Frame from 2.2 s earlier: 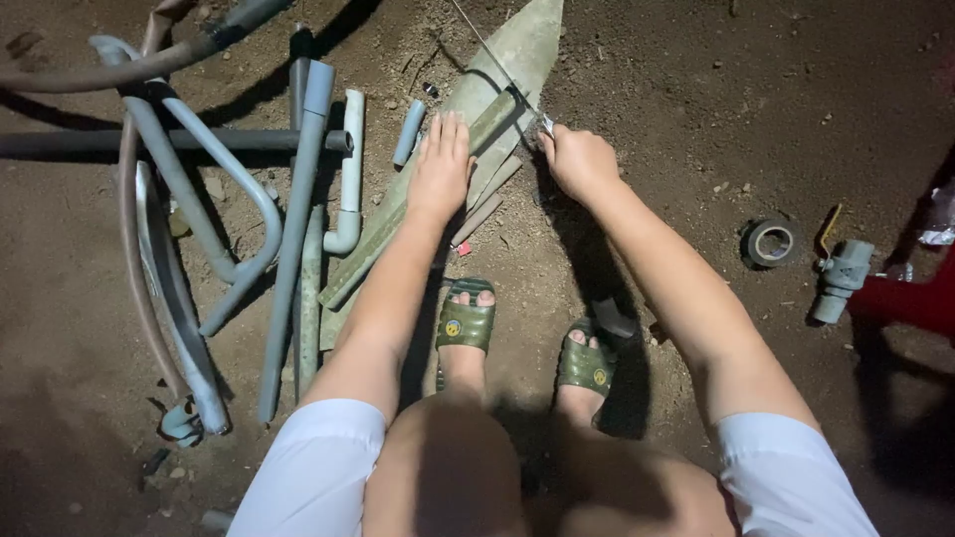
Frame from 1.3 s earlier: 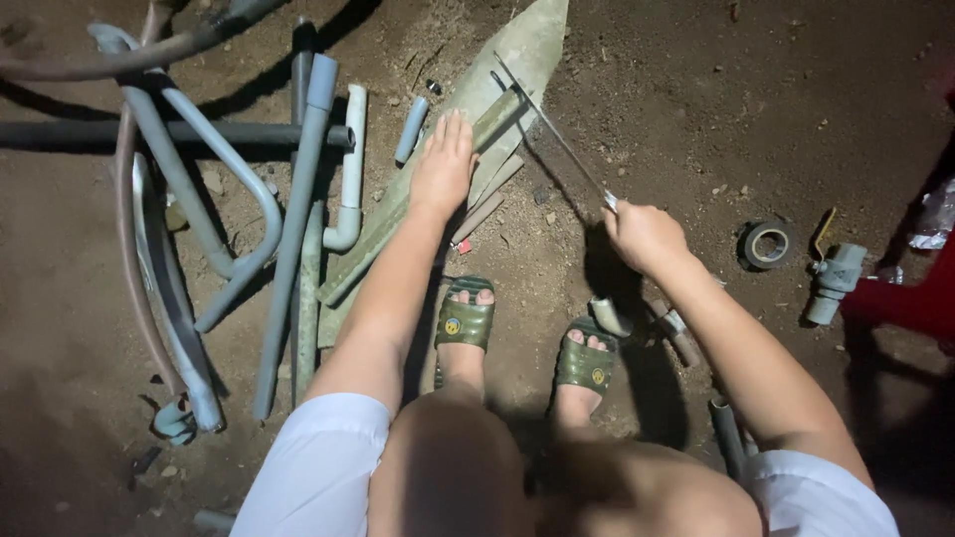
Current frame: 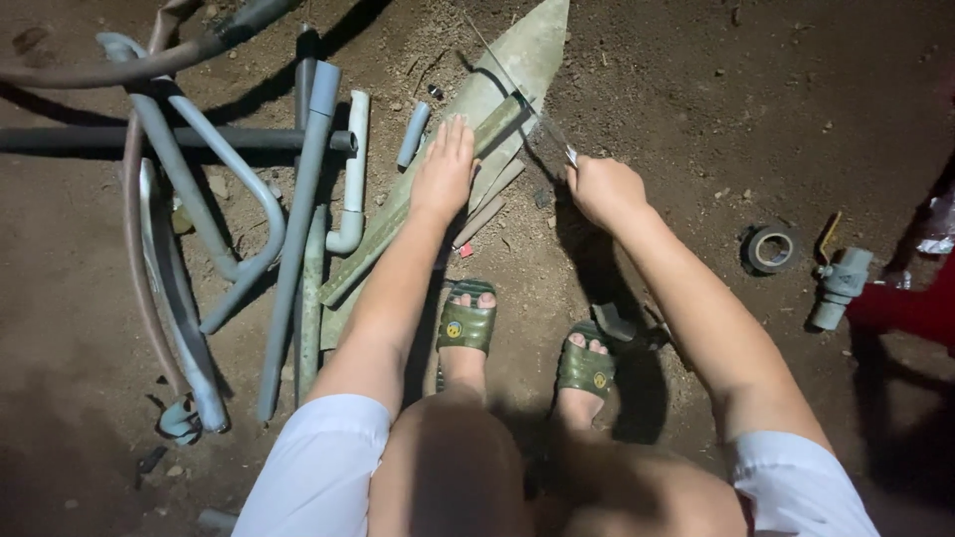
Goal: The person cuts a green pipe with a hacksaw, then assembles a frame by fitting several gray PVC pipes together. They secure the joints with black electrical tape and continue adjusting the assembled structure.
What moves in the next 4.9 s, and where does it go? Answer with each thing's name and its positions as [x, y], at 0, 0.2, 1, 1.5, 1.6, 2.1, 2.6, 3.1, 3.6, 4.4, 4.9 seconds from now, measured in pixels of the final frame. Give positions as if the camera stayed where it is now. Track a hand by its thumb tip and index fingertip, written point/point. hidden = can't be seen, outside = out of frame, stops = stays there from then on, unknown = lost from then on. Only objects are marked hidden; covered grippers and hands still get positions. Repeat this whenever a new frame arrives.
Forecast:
hacksaw blade with wrapped handle: [530, 106] [552, 131] [522, 93] [580, 170] [573, 160] [545, 123] [570, 162] [557, 143] [553, 142] [573, 173] [532, 116]
right hand: [569, 169]/[579, 180] [593, 201]/[605, 211] [560, 161]/[572, 174] [624, 243]/[634, 256] [616, 228]/[626, 243] [580, 188]/[591, 200] [613, 235]/[626, 248] [593, 211]/[604, 225] [589, 215]/[601, 229] [613, 247]/[624, 262] [565, 186]/[579, 197]

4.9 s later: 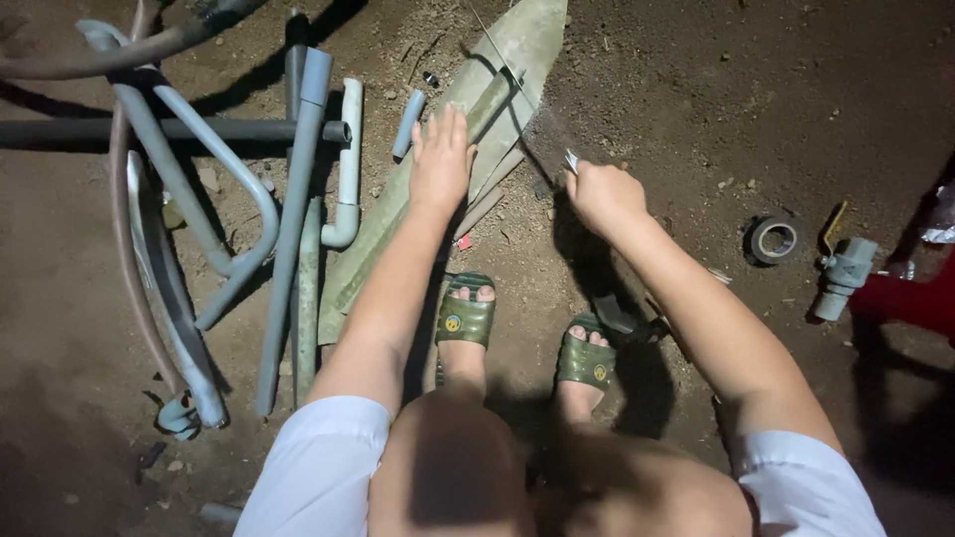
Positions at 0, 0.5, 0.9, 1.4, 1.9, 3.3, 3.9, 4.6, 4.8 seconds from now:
hacksaw blade with wrapped handle: [533, 104] [578, 149] [523, 90] [577, 156] [523, 96] [524, 97] [661, 111] [648, 126] [656, 130]
weathered green pipe: [427, 189] [424, 192] [425, 190] [426, 193] [424, 193] [420, 192] [418, 188] [401, 191] [396, 186]
left hand: [474, 147]/[458, 109] [474, 147]/[458, 108] [475, 149]/[459, 111] [476, 153]/[463, 113] [475, 155]/[462, 117] [474, 153]/[461, 114] [463, 159]/[429, 114] [410, 189]/[401, 159] [403, 196]/[387, 161]
right hand: [568, 176]/[582, 187] [632, 223]/[643, 236] [570, 149]/[581, 161] [622, 231]/[633, 242] [560, 157]/[575, 170] [562, 157]/[573, 173] [649, 185]/[634, 208] [648, 222]/[648, 241] [653, 220]/[653, 236]

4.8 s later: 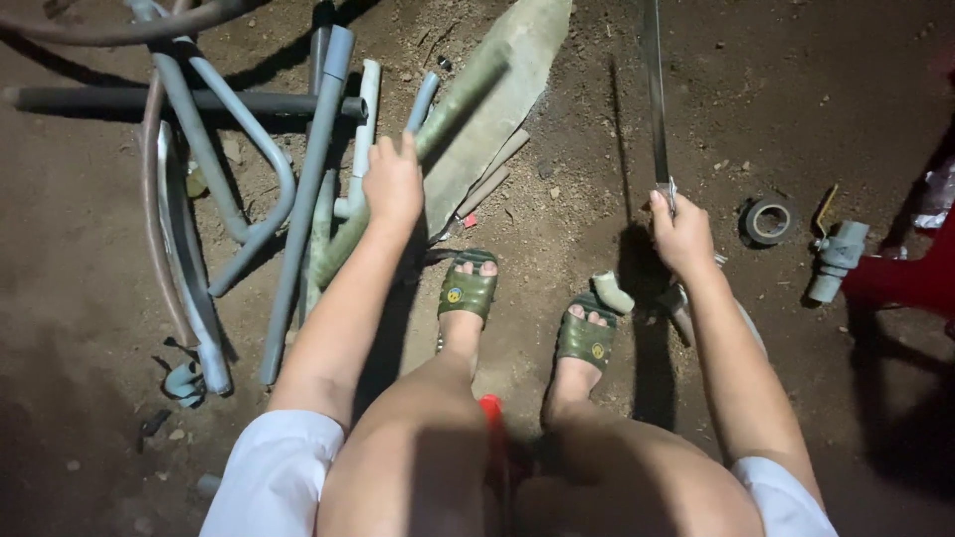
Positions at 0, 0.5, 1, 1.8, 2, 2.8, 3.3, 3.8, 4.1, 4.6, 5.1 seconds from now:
hacksaw blade with wrapped handle: [658, 112] [652, 110] [666, 132] [696, 110] [707, 107] [698, 113] [696, 111] [692, 115] [684, 116] stops
weathered green pipe: [412, 161] [400, 155] [397, 179] [394, 192] [399, 180] [424, 145] [429, 143] [489, 166] [596, 184] [626, 187] [505, 120]
left hand: [418, 172]/[405, 136] [425, 169]/[404, 131] [422, 187]/[408, 162] [419, 204]/[406, 185] [432, 189]/[419, 173] [454, 161]/[434, 140] [455, 180]/[436, 138] [450, 210]/[444, 187] [485, 227]/[488, 202] [505, 235]/[511, 211] [461, 188]/[448, 169]
right hand: [654, 197]/[653, 215] [651, 197]/[658, 220] [672, 200]/[685, 217] [689, 194]/[697, 199] [692, 191]/[700, 196] [690, 199]/[700, 202] [691, 198]/[700, 201] [697, 198]/[721, 176] [730, 129]/[688, 113] [740, 129]/[715, 124] [624, 187]/[653, 150]

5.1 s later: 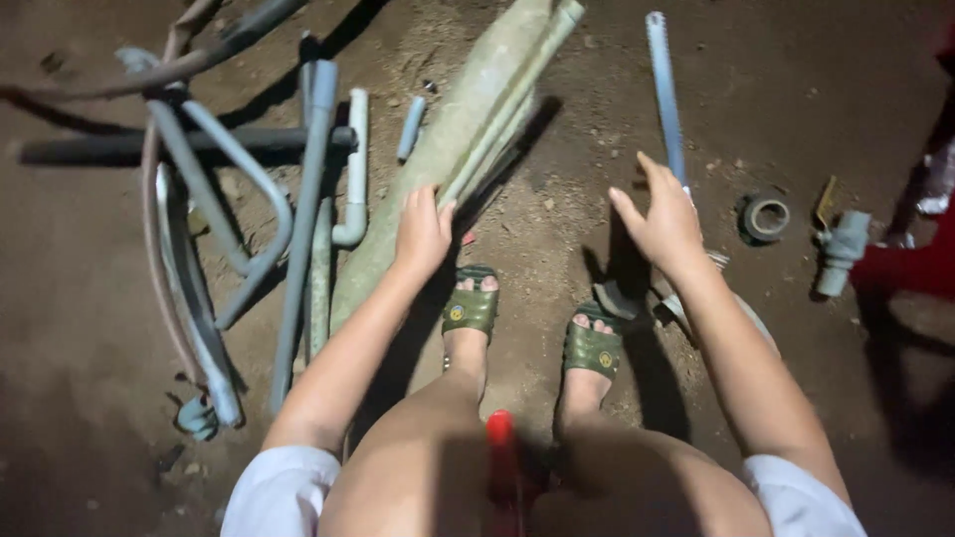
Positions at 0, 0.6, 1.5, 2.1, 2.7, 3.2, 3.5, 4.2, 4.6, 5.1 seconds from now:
hacksaw blade with wrapped handle: [670, 127] [670, 127] [646, 113] [642, 122] [629, 123] [666, 118] stops
weathered green pipe: [486, 140] [465, 143] stops
bent blue-gray PVC pipe: [254, 173] [254, 173] [235, 144] [239, 154] [244, 90] [551, 139] [569, 165] [651, 121] [688, 137] [681, 145]
left hand: [452, 206]/[439, 188] [441, 168]/[438, 167] [294, 202]/[268, 208] [284, 196]/[271, 216] [336, 144]/[295, 150] [521, 209]/[509, 207] [524, 297]/[530, 245] [307, 257]/[311, 255] [422, 414]/[449, 386] [436, 334]/[464, 304]
right hand: [614, 197]/[640, 158] [606, 207]/[621, 194] [641, 193]/[657, 203] [623, 200]/[642, 217] [612, 194]/[622, 204] [602, 187]/[544, 196] [588, 175]/[572, 202] [640, 156]/[628, 187] [673, 177]/[654, 202] [661, 183]/[646, 208]

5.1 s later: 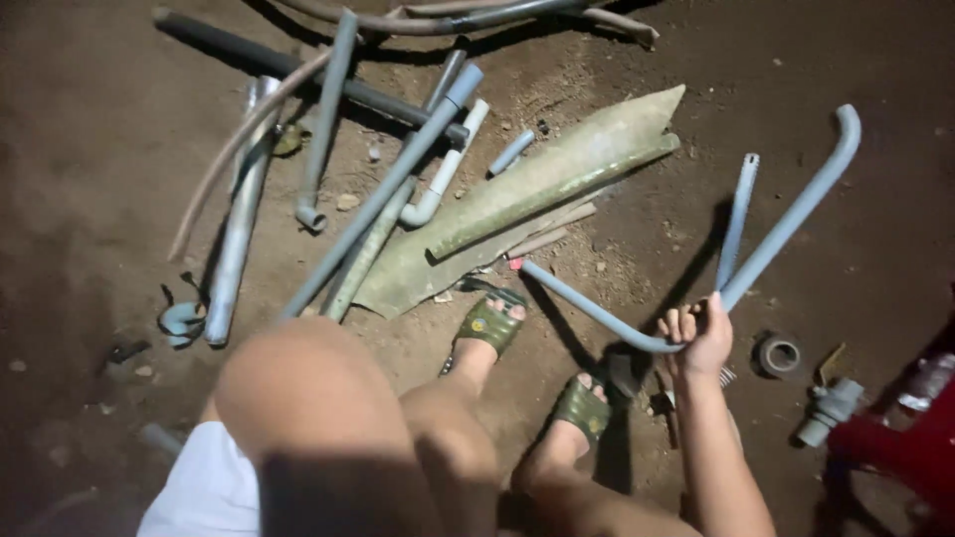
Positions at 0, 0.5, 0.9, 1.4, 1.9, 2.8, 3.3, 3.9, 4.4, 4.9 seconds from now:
bent blue-gray PVC pipe: [751, 270] [767, 272] [774, 276] [765, 286] [734, 283] [723, 287] [772, 300] [905, 268] outside outside
gray PVC pipe with elbow: [327, 119] [327, 119] [327, 119] [327, 119] [327, 119] [342, 103] [495, 167] [482, 168] [460, 161] [474, 170]
left hand: [564, 323]/[607, 305] [446, 247]/[470, 231] [582, 431]/[657, 405] [529, 489]/[599, 456] [283, 228]/[285, 219] [361, 224]/[358, 196] [517, 254]/[518, 217] [530, 298]/[523, 260] [523, 296]/[499, 260] [516, 307]/[514, 283]
right hand: [723, 295]/[703, 311] [738, 297]/[716, 312] [740, 306]/[719, 320] [734, 308]/[715, 321] [687, 313]/[747, 294] [604, 325]/[607, 304] [648, 317]/[665, 279] [678, 295]/[673, 301] [930, 274]/outside [906, 325]/[926, 341]

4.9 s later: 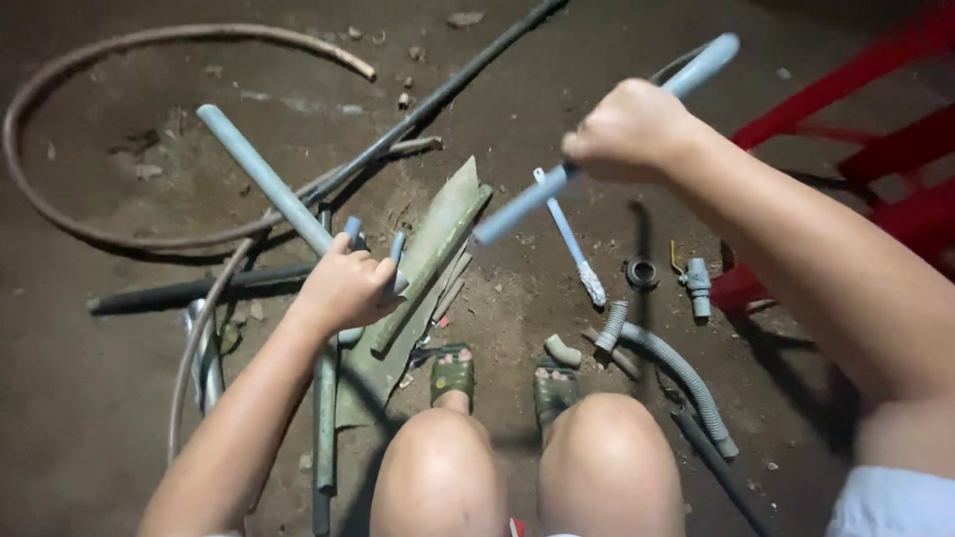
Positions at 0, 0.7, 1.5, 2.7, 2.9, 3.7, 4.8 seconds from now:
bent blue-gray PVC pipe: [689, 75] [698, 117] [635, 157] [628, 168] [646, 128] [590, 159] [583, 180]
gray PVC pipe with elbow: [298, 213] [227, 199] [368, 152] [372, 202] [288, 180] [205, 261] [227, 262]
long gray PVC pipe with flared end: [346, 239] [346, 239] [346, 239] [346, 239] [346, 239] [346, 239] [277, 287]
left hand: [395, 294]/[378, 276] [367, 254]/[358, 244] [436, 272]/[430, 238] [412, 286]/[413, 239] [348, 246]/[341, 224] [261, 299]/[265, 301] [318, 300]/[302, 291]
right hand: [588, 149]/[602, 150] [589, 157]/[594, 149] [547, 207]/[550, 203] [514, 213]/[519, 213] [539, 175]/[540, 175] [525, 225]/[520, 225] [515, 243]/[518, 218]

